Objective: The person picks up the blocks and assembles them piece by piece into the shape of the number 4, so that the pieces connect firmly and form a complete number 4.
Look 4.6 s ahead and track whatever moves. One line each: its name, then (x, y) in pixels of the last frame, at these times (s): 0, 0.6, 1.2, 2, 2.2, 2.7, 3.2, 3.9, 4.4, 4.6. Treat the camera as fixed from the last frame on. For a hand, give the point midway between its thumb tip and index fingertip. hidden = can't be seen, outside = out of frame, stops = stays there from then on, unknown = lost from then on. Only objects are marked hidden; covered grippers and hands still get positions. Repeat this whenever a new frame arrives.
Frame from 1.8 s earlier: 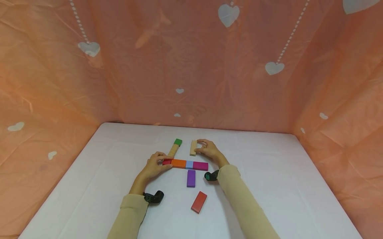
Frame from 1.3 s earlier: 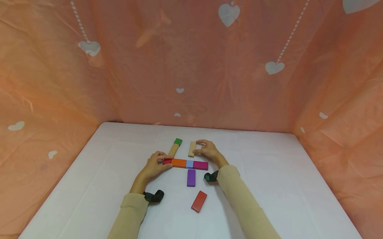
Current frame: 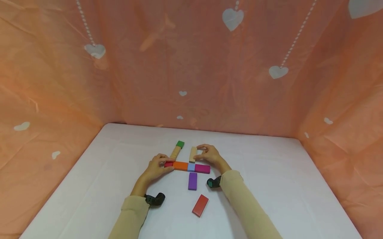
right hand: (193, 153) (193, 155) (193, 153) (193, 165) (193, 170) (192, 181) (191, 182) (189, 182) stops

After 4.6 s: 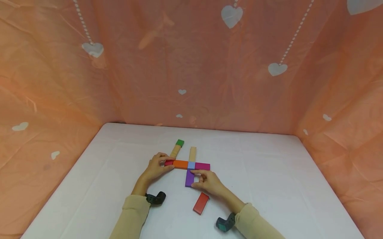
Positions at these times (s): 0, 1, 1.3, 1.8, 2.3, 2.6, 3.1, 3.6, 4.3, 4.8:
right hand: (188, 179) (189, 177) (190, 177) (195, 184) (199, 192) (201, 196) (203, 202) (202, 206) (200, 205) (197, 202)

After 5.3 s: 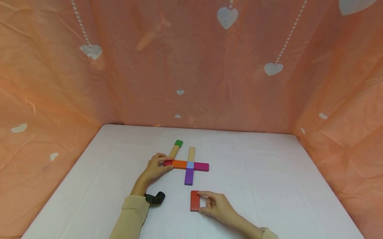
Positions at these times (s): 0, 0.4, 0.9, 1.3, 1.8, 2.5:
red rectangular block: (195, 201) (194, 201) (193, 200) (190, 198) (187, 197) (186, 196)
right hand: (196, 203) (195, 203) (193, 201) (191, 200) (187, 199) (186, 198)

